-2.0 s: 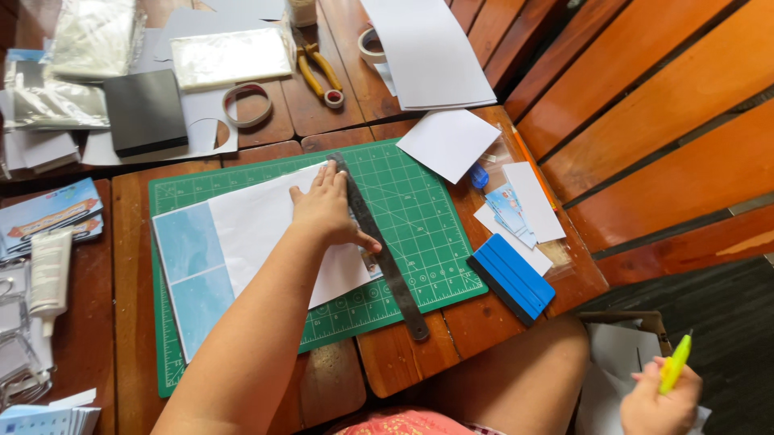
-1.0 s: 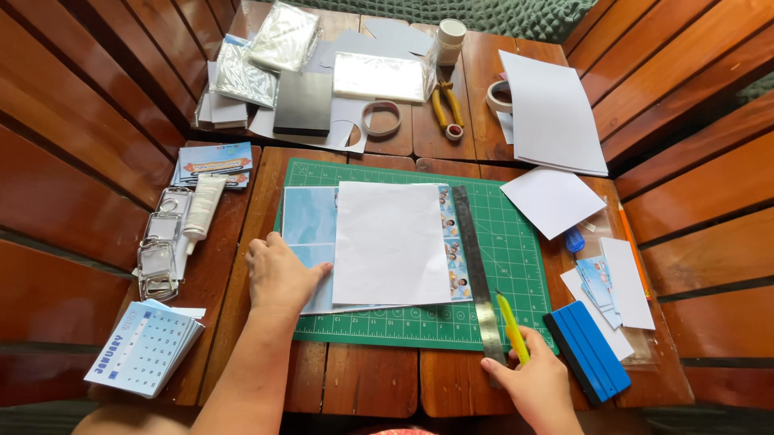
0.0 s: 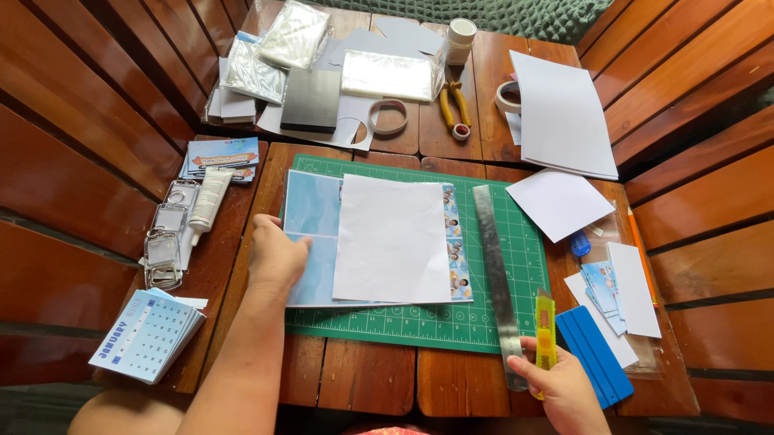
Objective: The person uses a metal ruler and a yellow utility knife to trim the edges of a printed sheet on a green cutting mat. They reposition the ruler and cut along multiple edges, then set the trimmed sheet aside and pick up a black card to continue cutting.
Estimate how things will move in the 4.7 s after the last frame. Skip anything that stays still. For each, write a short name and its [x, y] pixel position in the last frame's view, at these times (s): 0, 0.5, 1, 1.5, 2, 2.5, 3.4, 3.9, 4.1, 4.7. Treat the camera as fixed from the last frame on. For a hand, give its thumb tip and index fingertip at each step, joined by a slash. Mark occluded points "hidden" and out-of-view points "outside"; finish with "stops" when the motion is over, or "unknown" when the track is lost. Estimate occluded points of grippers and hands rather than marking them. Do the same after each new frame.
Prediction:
yellow utility knife: [545, 331] [551, 336] [566, 340] [561, 338] [558, 337] [559, 338] [548, 334] [488, 306] [499, 320] [490, 332]
metal ruler: [498, 282] [519, 280] [549, 276] [542, 271] [533, 274] [537, 273] [523, 268] [452, 260] stops
blue printed sheet: [317, 239] [316, 188] [452, 244] [450, 234] [445, 239] [441, 226] [430, 235] [426, 286] stops
white paper sheet: [392, 239] [347, 262] [366, 256] [380, 262] [365, 265] [359, 260] [339, 258] [339, 250] stops
left hand: [308, 239]/[277, 226] [281, 177]/[314, 149] [465, 230]/[480, 225] [406, 293]/[392, 242] [407, 286]/[386, 232] [505, 294]/[504, 250] [479, 293]/[477, 273] [453, 265]/[445, 201] [453, 265]/[444, 208] [455, 272]/[442, 193]
right hand: [510, 359]/[518, 343] [515, 355]/[525, 339] [524, 351]/[538, 338] [521, 352]/[536, 337] [520, 352]/[533, 337] [520, 351]/[532, 337] [519, 345]/[520, 332] [468, 325]/[470, 313] [474, 338]/[480, 321] [465, 354]/[477, 328]

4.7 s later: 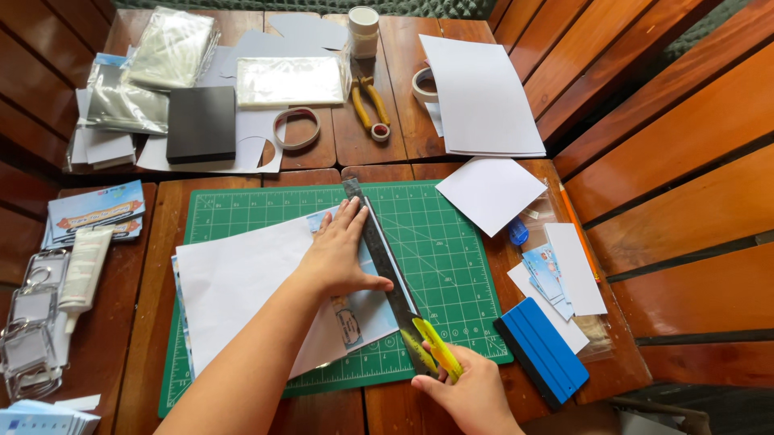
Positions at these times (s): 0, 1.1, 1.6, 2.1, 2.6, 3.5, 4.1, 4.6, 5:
yellow utility knife: [438, 348] [429, 359] stops

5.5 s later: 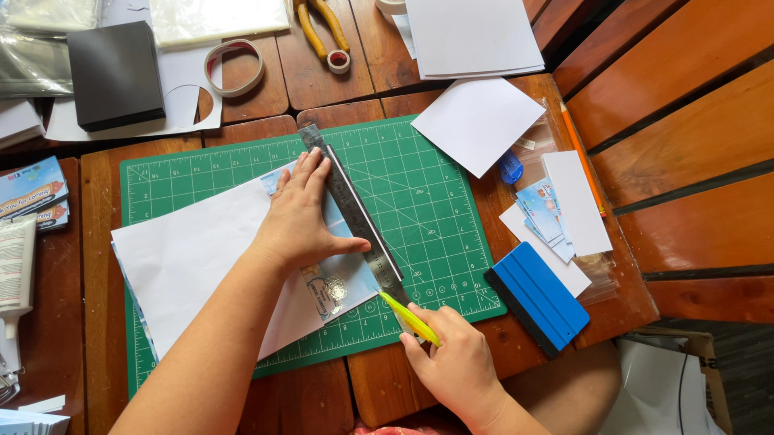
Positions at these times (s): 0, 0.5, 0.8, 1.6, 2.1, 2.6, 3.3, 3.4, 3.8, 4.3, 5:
yellow utility knife: [411, 320] [412, 319] [413, 314] [347, 157] [338, 156] [336, 155] [334, 159] [335, 158] [336, 167] [349, 196] [385, 262]
metal ruler: [359, 226] [358, 226] [357, 228] [301, 283] stops
left hand: [366, 251]/[326, 159] [366, 251]/[326, 158] [373, 253]/[327, 156] [373, 260]/[324, 160] [365, 230]/[322, 161] [342, 197]/[318, 162] [366, 254]/[325, 159] [365, 250]/[325, 159] [365, 251]/[324, 159] [364, 246]/[326, 159] [377, 256]/[327, 161]
right hand: [404, 336]/[411, 306] [404, 335]/[412, 305] [406, 336]/[412, 306] [353, 173]/[348, 144] [344, 172]/[339, 148] [343, 172]/[338, 148] [343, 173]/[336, 149] [345, 174]/[336, 150] [346, 178]/[336, 153] [361, 205]/[351, 180] [402, 284]/[389, 250]

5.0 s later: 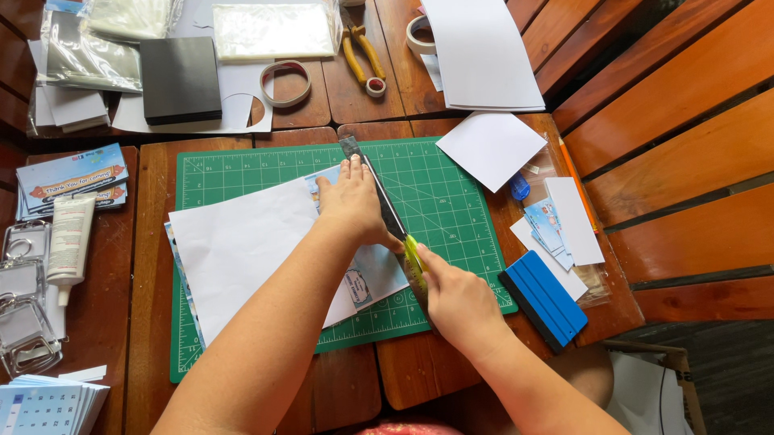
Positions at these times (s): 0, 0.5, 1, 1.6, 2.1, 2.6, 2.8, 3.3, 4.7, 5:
yellow utility knife: [415, 259] [434, 298] [460, 300] [378, 165] [371, 165] [373, 168] [374, 170] [382, 197] [436, 304] [463, 275]
left hand: [408, 253]/[365, 169] [405, 256]/[363, 164] [406, 256]/[362, 162] [402, 251]/[364, 168] [396, 223]/[365, 166] [398, 251]/[364, 167] [392, 222]/[366, 166] [395, 243]/[364, 167] [405, 255]/[364, 163] [405, 255]/[362, 161]
right hand: [431, 278]/[418, 249] [450, 319]/[440, 285] [467, 318]/[457, 287] [384, 180]/[380, 156] [378, 180]/[372, 159] [379, 180]/[373, 161] [380, 181]/[374, 162] [390, 201]/[384, 183] [453, 329]/[444, 295] [470, 293]/[463, 259]

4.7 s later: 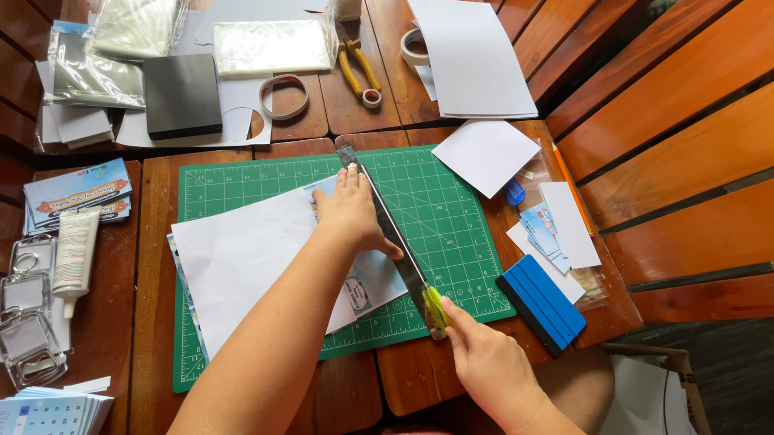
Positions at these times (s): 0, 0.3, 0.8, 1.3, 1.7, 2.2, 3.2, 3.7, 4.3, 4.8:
yellow utility knife: [435, 309] [461, 281] [376, 177] [371, 174] [369, 174] [371, 187] [416, 272] [432, 303] [452, 307] [377, 177]
left hand: [403, 262]/[362, 172] [403, 262]/[360, 171] [393, 251]/[361, 176] [372, 205]/[362, 175] [372, 204]/[363, 176] [393, 249]/[361, 177] [403, 261]/[360, 171] stops
right hand: [452, 334]/[444, 301] [468, 298]/[460, 265] [379, 191]/[375, 168] [378, 189]/[372, 167] [376, 189]/[370, 169] [381, 196]/[372, 175] [430, 290]/[422, 258] [446, 323]/[438, 289] [462, 326]/[449, 296] [384, 193]/[379, 169]

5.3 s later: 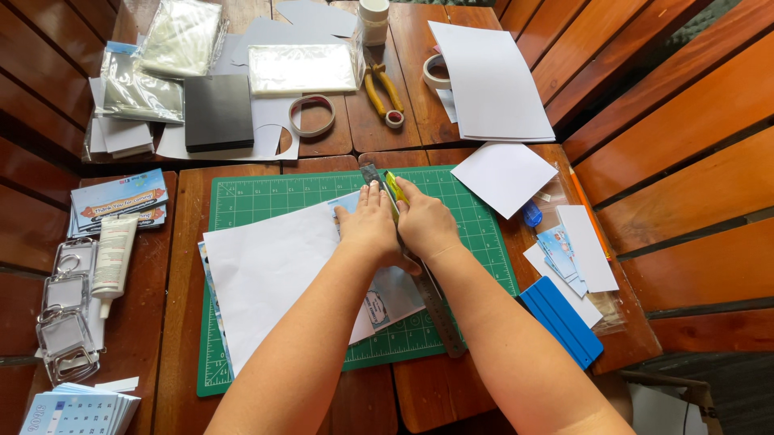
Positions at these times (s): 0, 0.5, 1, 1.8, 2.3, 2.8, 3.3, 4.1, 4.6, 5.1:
yellow utility knife: [395, 188] [384, 191] [394, 217] [467, 334] [568, 313] [596, 290] [525, 258] [519, 288] stops
thin trimmed strip: hidden hidden hidden hidden hidden hidden hidden [400, 220] [445, 205] [490, 205]
right hand: [401, 204]/[397, 180] [397, 205]/[391, 183] [405, 218]/[397, 199] [465, 343]/[456, 308] [536, 311]/[526, 295] [555, 289]/[538, 310] [491, 256]/[499, 243] [419, 262]/[422, 257] [464, 244]/[463, 239] [521, 231]/[521, 232]

